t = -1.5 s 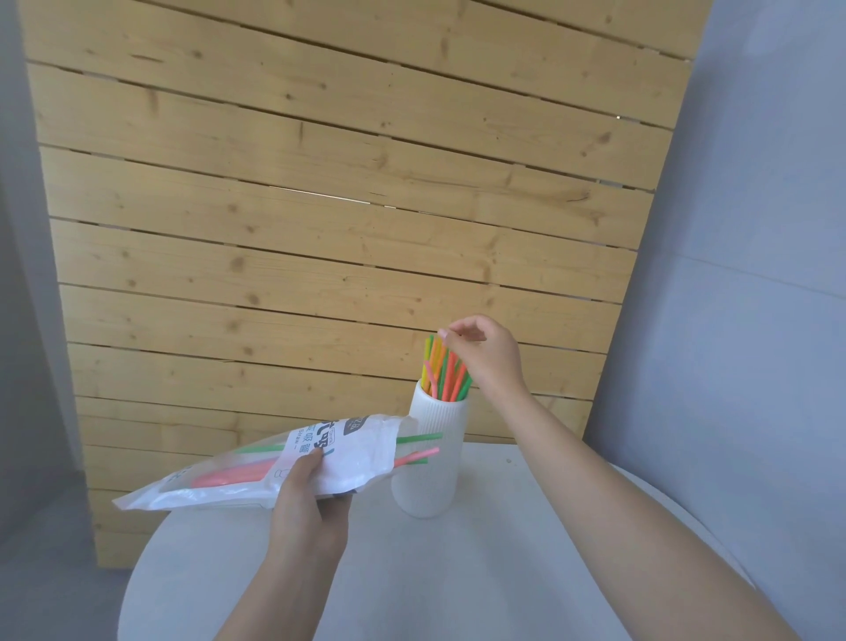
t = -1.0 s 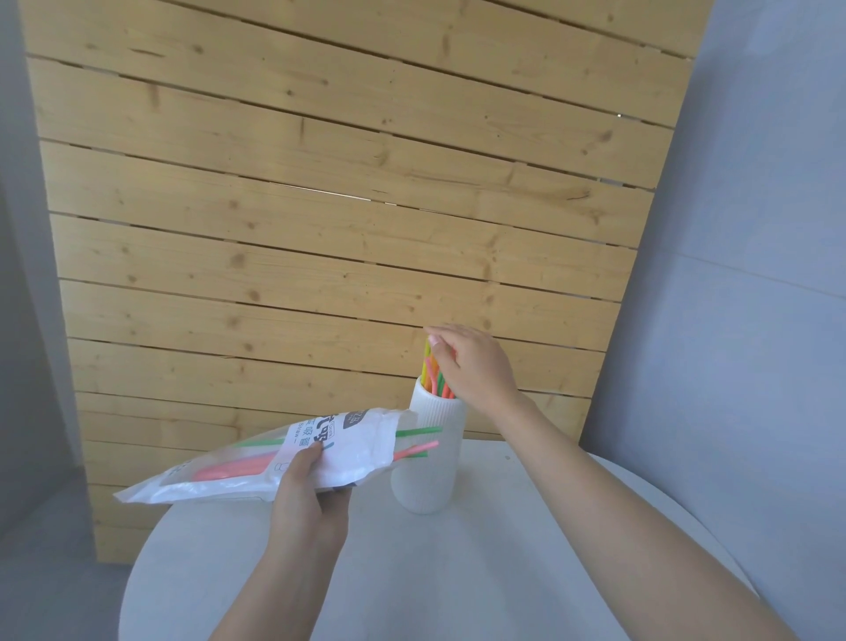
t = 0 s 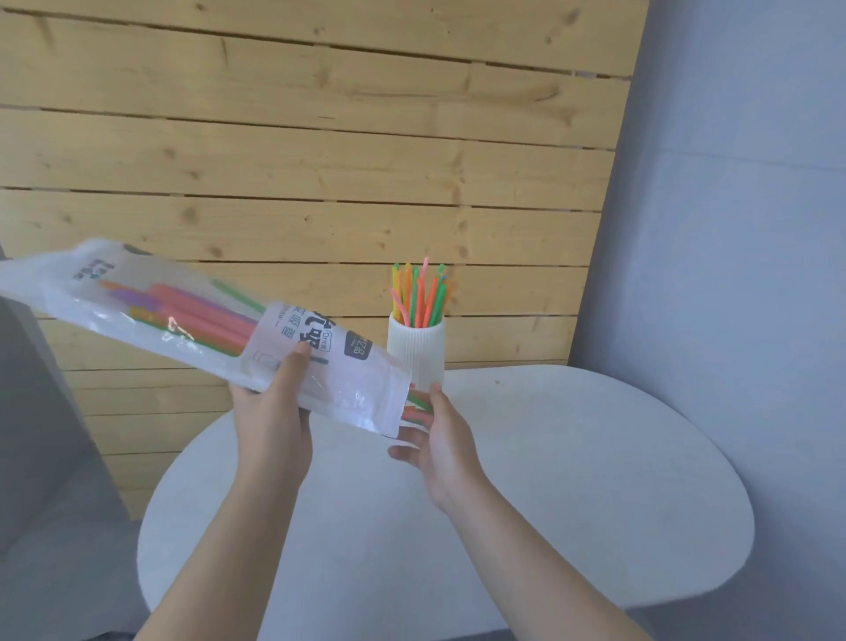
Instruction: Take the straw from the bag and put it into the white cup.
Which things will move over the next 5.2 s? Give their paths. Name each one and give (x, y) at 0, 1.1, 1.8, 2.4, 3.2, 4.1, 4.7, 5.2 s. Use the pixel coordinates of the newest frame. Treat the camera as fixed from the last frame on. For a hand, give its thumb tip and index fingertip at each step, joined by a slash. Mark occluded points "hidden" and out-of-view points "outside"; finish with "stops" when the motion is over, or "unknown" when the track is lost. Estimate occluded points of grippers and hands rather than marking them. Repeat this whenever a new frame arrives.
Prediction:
white and clear plastic straw bag: (218, 330) (224, 392) (266, 404) (274, 414) (272, 418) (270, 415) (254, 418) (255, 417)
bunch of mostly pink straws: (278, 354) (333, 391) (374, 394) (465, 325) (514, 249) (553, 217) (561, 228) (513, 184)
left hand: (304, 347)/(288, 324) (295, 377)/(289, 366) (325, 387)/(324, 375) (321, 385)/(328, 371) (315, 386)/(323, 373) (319, 393)/(321, 387) (301, 399)/(296, 400) (305, 402)/(302, 400)
right hand: (429, 385)/(398, 397) (440, 366)/(444, 370) (455, 348)/(431, 355) (525, 254)/(511, 284) (572, 141)/(564, 176) (625, 104)/(618, 144) (614, 119)/(604, 164) (551, 85)/(533, 130)

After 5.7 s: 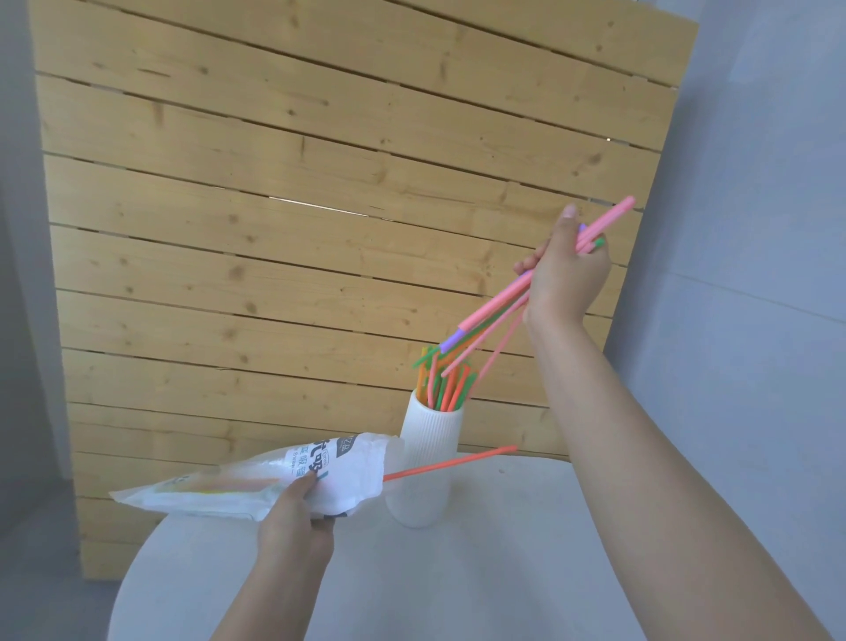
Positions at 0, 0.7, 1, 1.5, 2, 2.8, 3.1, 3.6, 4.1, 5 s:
bunch of mostly pink straws: (531, 282) (535, 299) (535, 299) (499, 284) (465, 284) (466, 305) (463, 332) (451, 373) (451, 378) (453, 380)
right hand: (573, 208)/(561, 234) (573, 236)/(562, 258) (568, 232)/(562, 249) (517, 203)/(516, 225) (471, 209)/(474, 221) (471, 226)/(478, 242) (464, 261)/(471, 269) (438, 317)/(448, 319) (443, 326)/(452, 351) (453, 333)/(459, 372)

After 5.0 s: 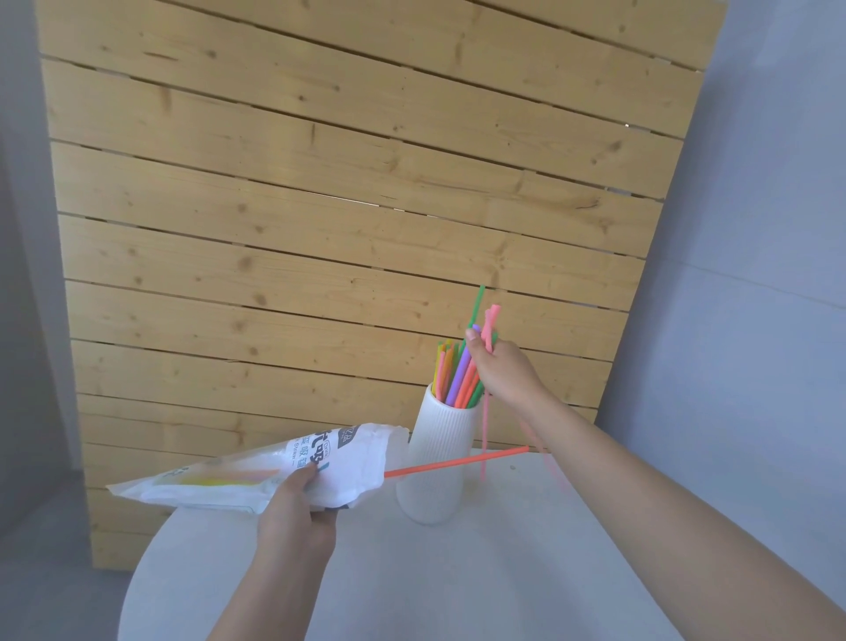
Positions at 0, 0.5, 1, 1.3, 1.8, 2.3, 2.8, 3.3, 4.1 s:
bunch of mostly pink straws: (468, 374) (502, 389) (555, 352) (536, 303) (502, 297) (495, 291) (496, 282) (494, 272) (465, 366)
right hand: (468, 326)/(474, 366) (481, 329)/(480, 368) (549, 260)/(517, 285) (556, 210)/(532, 230) (518, 209)/(494, 236) (504, 200)/(482, 230) (505, 187)/(480, 221) (497, 184)/(474, 215) (455, 301)/(473, 272)

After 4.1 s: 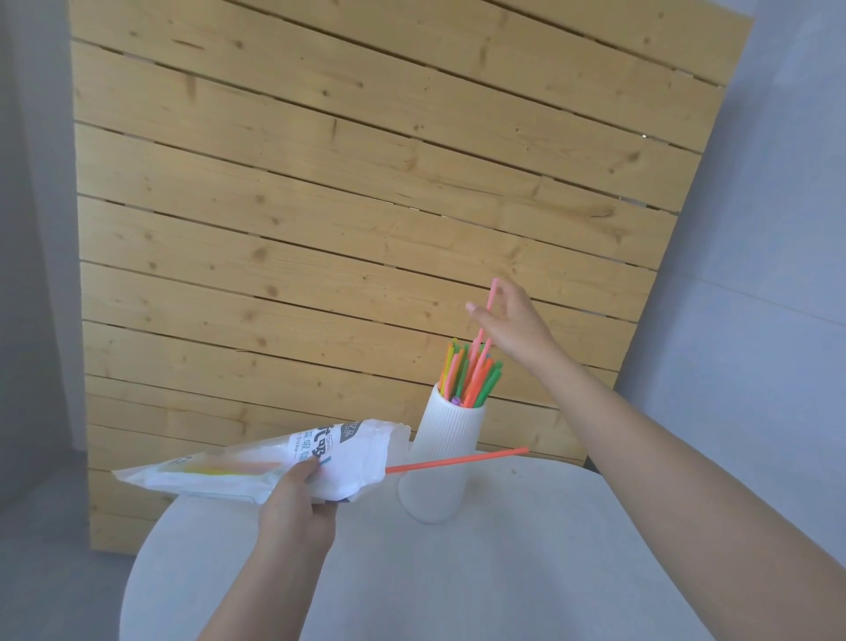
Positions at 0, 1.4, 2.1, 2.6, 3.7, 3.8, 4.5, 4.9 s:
white and clear plastic straw bag: (278, 465) (283, 455) (359, 429) (358, 408) (304, 436) (307, 437) (326, 450) (316, 450)
bunch of mostly pink straws: (475, 367) (460, 397) stops
bunch of thin orange, yellow and blue straws: hidden (321, 461) (372, 433) (386, 440) (375, 455) (380, 459) (424, 475) (472, 470)
bunch of thick purple, green and yellow straws: hidden hidden (358, 422) (361, 405) hidden hidden hidden hidden
left hand: (326, 456)/(323, 451) (336, 450)/(338, 444) (409, 462)/(429, 432) (400, 420)/(415, 417) (350, 429)/(357, 419) (352, 428)/(361, 418) (367, 440)/(372, 429) (357, 441)/(362, 434)
right hand: (469, 302)/(487, 275) (509, 459)/(496, 441) (483, 468)/(470, 444) (456, 479)/(433, 468) (486, 456)/(486, 476) (487, 453)/(484, 469) (508, 460)/(477, 460) (564, 439)/(550, 455)

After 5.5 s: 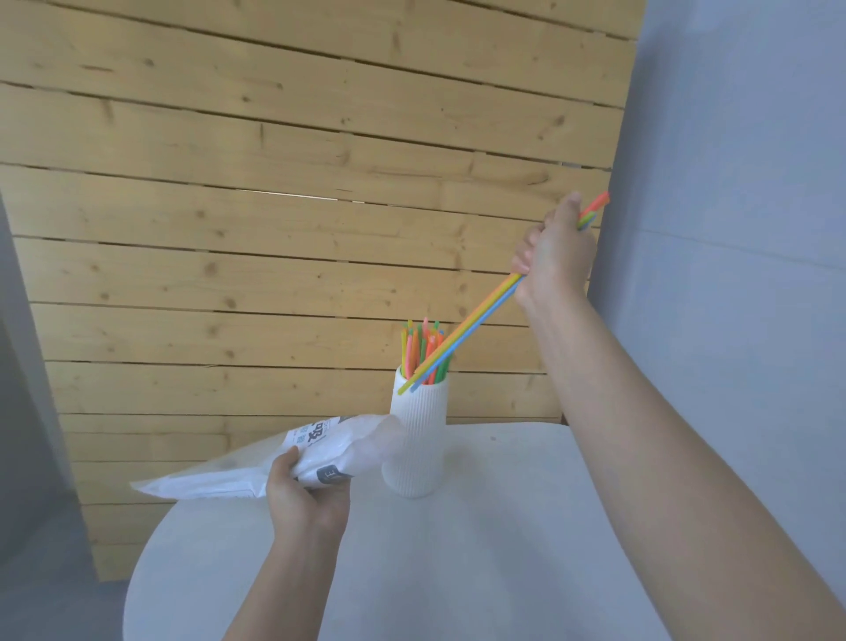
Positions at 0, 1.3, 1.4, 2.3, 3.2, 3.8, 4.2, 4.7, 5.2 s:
white and clear plastic straw bag: (280, 461) (284, 452) (283, 452) (280, 452) (286, 450) (285, 450) (285, 392) (325, 351) (259, 409)
bunch of thin orange, yellow and blue straws: (500, 296) (431, 304) (430, 306) (447, 309) (435, 332) (424, 369) stops
bunch of thick purple, green and yellow straws: hidden hidden hidden hidden hidden hidden (285, 392) (366, 425) (363, 427)
left hand: (307, 440)/(314, 429) (311, 434)/(318, 423) (310, 433)/(317, 421) (308, 433)/(314, 422) (314, 433)/(320, 421) (313, 432)/(323, 420) (319, 387)/(337, 374) (364, 379)/(333, 345) (307, 399)/(311, 389)
right hand: (573, 196)/(553, 234) (424, 218)/(414, 258) (423, 231)/(407, 269) (439, 261)/(422, 281) (426, 233)/(438, 207) (415, 320)/(413, 330) (437, 397)/(429, 383) (421, 461)/(390, 476) (439, 438)/(439, 440)

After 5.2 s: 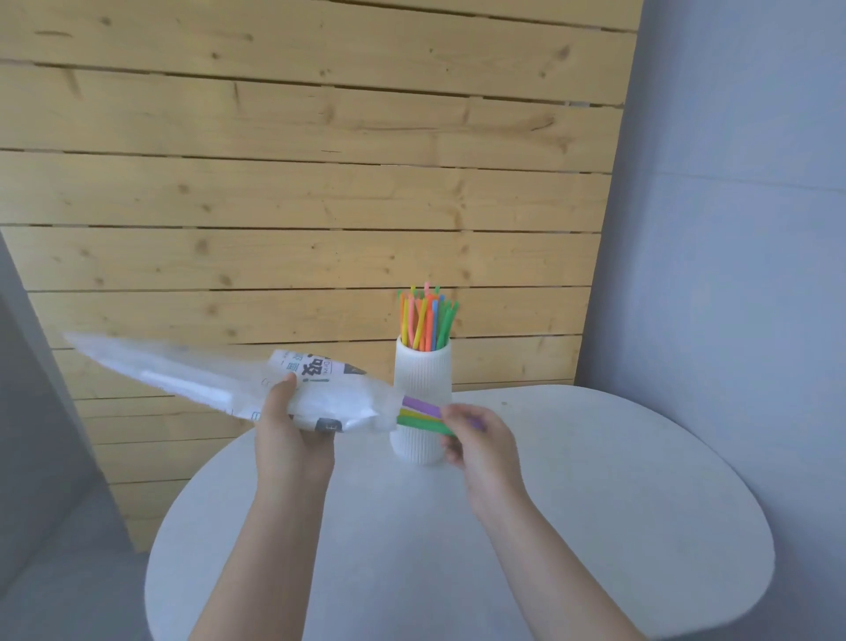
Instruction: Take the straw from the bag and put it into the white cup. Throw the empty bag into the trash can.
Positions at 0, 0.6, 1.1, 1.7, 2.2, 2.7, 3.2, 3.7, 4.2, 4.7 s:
white and clear plastic straw bag: (254, 386) (287, 410) (273, 409) (277, 409) (285, 411) (287, 411) (286, 412) (285, 410) (291, 396) (256, 443)
bunch of thick purple, green and yellow straws: (364, 399) (441, 388) (507, 269) (450, 262) (437, 271) (435, 320) (426, 344) (421, 341) stops
left hand: (302, 374)/(307, 364) (323, 390)/(331, 380) (286, 394)/(310, 371) (296, 400)/(313, 377) (305, 383)/(317, 377) (303, 392)/(322, 379) (301, 394)/(320, 379) (303, 389)/(319, 376) (304, 380)/(327, 368) (196, 398)/(241, 399)
right hand: (443, 407)/(444, 409) (491, 335)/(472, 356) (546, 178)/(529, 210) (446, 174)/(450, 222) (414, 206)/(426, 212) (414, 270)/(433, 280) (415, 299)/(405, 288) (401, 303)/(403, 271) (404, 359)/(407, 351) (375, 451)/(374, 419)

